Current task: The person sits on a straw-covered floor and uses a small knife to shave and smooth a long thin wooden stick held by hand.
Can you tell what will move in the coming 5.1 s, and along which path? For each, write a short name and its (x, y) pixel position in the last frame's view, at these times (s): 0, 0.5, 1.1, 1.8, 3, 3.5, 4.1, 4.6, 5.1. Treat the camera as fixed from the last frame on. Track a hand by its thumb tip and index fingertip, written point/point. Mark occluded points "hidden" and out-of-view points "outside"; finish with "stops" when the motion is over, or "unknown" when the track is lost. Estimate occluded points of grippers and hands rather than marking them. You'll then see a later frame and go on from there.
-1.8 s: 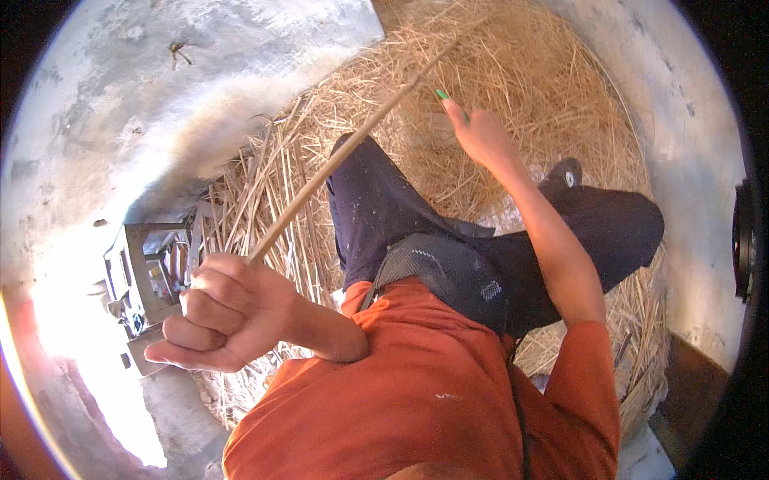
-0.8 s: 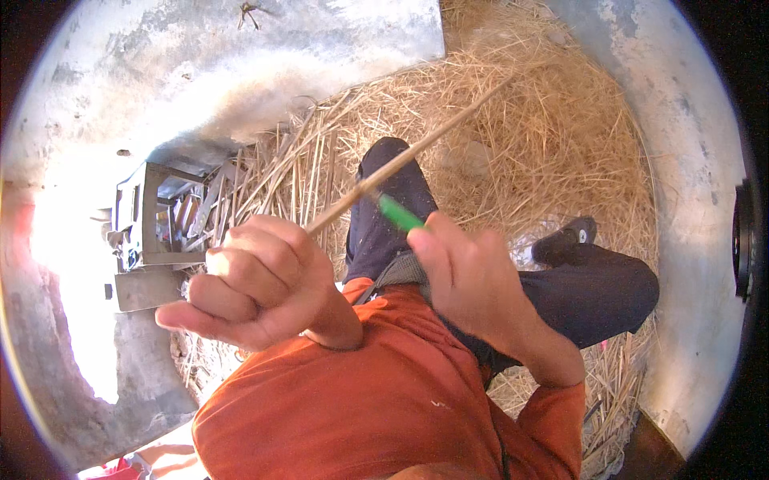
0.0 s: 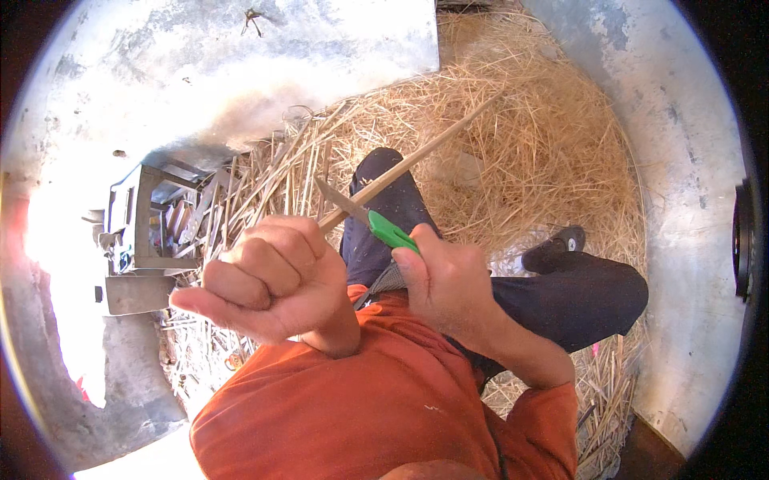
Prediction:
long thin wooden stick: (402, 167) (407, 158) (403, 157) (415, 147) (253, 169) (306, 185) (323, 182) (327, 213) (320, 204)
small green-handled knife: (376, 222) (438, 170) (425, 160) (453, 141) (422, 142) (427, 146) (471, 170) (380, 229) (396, 214)
left hand: (174, 300)/(260, 307) (169, 298)/(251, 291) (172, 287)/(249, 285) (163, 284)/(234, 282) unknown
right hand: (397, 244)/(420, 252) (442, 195)/(455, 209) (446, 175)/(447, 186) (465, 157)/(467, 179) (412, 164)/(427, 150) (418, 168)/(431, 153) (475, 203)/(458, 206) (398, 257)/(415, 263) (396, 246)/(412, 253)

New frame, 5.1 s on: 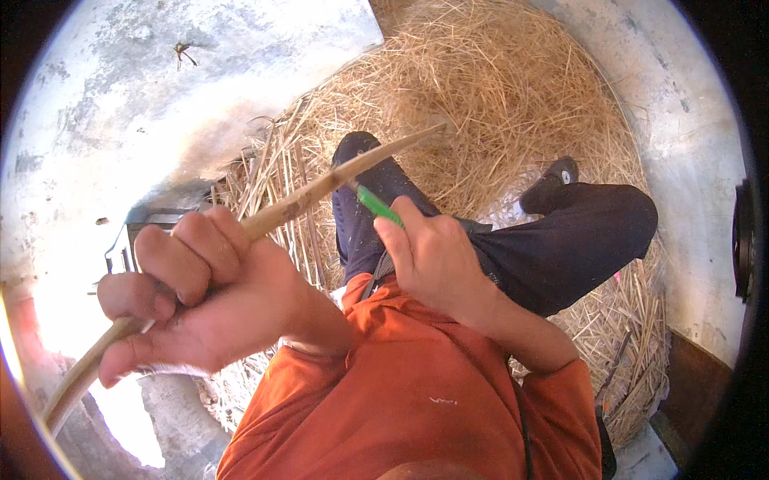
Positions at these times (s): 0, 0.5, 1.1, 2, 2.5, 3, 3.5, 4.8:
long thin wooden stick: (272, 217) (275, 229) (275, 211) (274, 189) (246, 226) (264, 241) (275, 234) (280, 239)
small green-handled knife: (368, 199) (372, 202) (398, 164) (466, 162) (373, 167) (364, 213) (353, 213) (445, 174)
left hand: (108, 367)/(168, 311) (115, 325)/(178, 321) (108, 368)/(163, 301) (88, 328)/(146, 284) (112, 361)/(164, 304) (131, 381)/(181, 317) (123, 387)/(180, 319) (131, 394)/(184, 328)
right hand: (376, 231)/(397, 233) (395, 221)/(414, 230) (417, 174)/(429, 186) (465, 166)/(470, 170) (393, 182)/(408, 206) (372, 239)/(387, 246) (382, 228)/(395, 242) (444, 175)/(456, 197)

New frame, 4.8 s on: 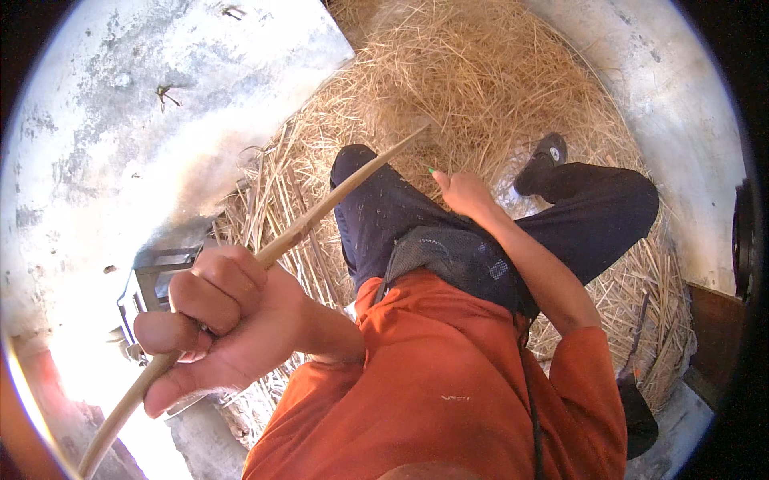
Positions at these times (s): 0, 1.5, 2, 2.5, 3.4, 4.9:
long thin wooden stick: (276, 247) (277, 246) (281, 245) (259, 225) (270, 240) (274, 230)
small green-handled knife: (433, 172) (401, 175) (394, 158) (420, 136) (362, 204) (390, 167)
left hand: (152, 408)/(198, 339) (150, 403)/(196, 336) (156, 412)/(202, 342) (117, 366)/(168, 300) (130, 374)/(192, 333) (134, 389)/(184, 323)
right hand: (431, 172)/(448, 192) (403, 186)/(413, 200) (409, 165)/(420, 187) (429, 147)/(439, 174) (372, 218)/(388, 232) (400, 180)/(412, 199)

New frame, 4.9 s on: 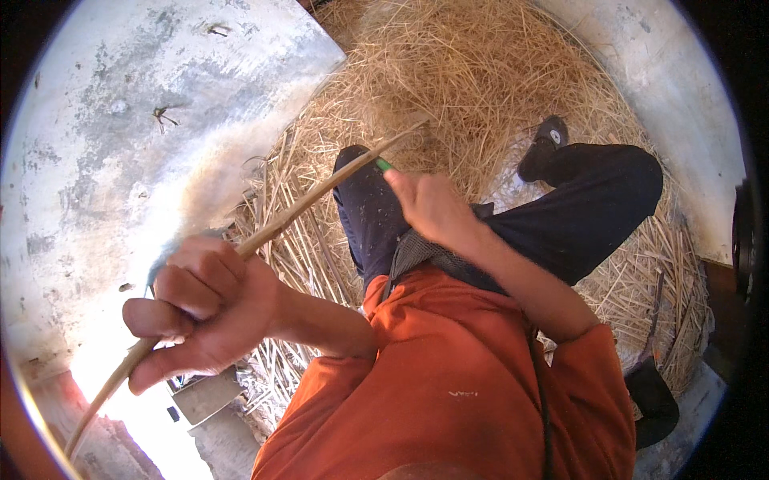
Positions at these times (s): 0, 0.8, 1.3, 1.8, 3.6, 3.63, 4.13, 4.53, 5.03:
long thin wooden stick: (261, 238) (264, 238) (258, 226) (255, 218) (272, 244) (269, 244) (264, 253) (262, 253) (257, 246)
small green-handled knife: (383, 164) (433, 148) (418, 121) (414, 131) (372, 207) (377, 197) (372, 199) stops
left hand: (140, 393)/(182, 331) (144, 398)/(183, 336) (124, 372)/(168, 314) (118, 357)/(162, 308) (158, 411)/(203, 345) (157, 410)/(201, 345) (161, 409)/(200, 346) (161, 407)/(199, 346) (153, 403)/(194, 337)
right hand: (393, 176)/(409, 194) (436, 159)/(449, 168) (425, 125)/(441, 160) (423, 135)/(440, 154) (391, 210)/(401, 228) (395, 202)/(406, 219) (388, 207)/(396, 216) (387, 211)/(396, 219) (384, 198)/(397, 216)

